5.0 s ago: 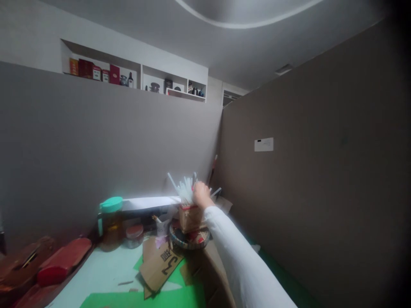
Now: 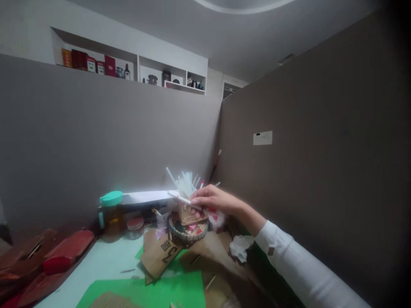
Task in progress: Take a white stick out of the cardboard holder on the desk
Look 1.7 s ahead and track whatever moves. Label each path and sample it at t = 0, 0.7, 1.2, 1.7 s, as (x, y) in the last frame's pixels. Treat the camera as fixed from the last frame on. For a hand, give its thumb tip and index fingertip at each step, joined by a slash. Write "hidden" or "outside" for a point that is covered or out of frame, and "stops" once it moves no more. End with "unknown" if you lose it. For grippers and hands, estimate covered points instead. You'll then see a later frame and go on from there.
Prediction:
white pen-like stick with purple band: (184, 200) (199, 184) (207, 205) hidden
right hand: (190, 202)/(190, 209) (204, 190)/(205, 191) (205, 206)/(202, 205) unknown

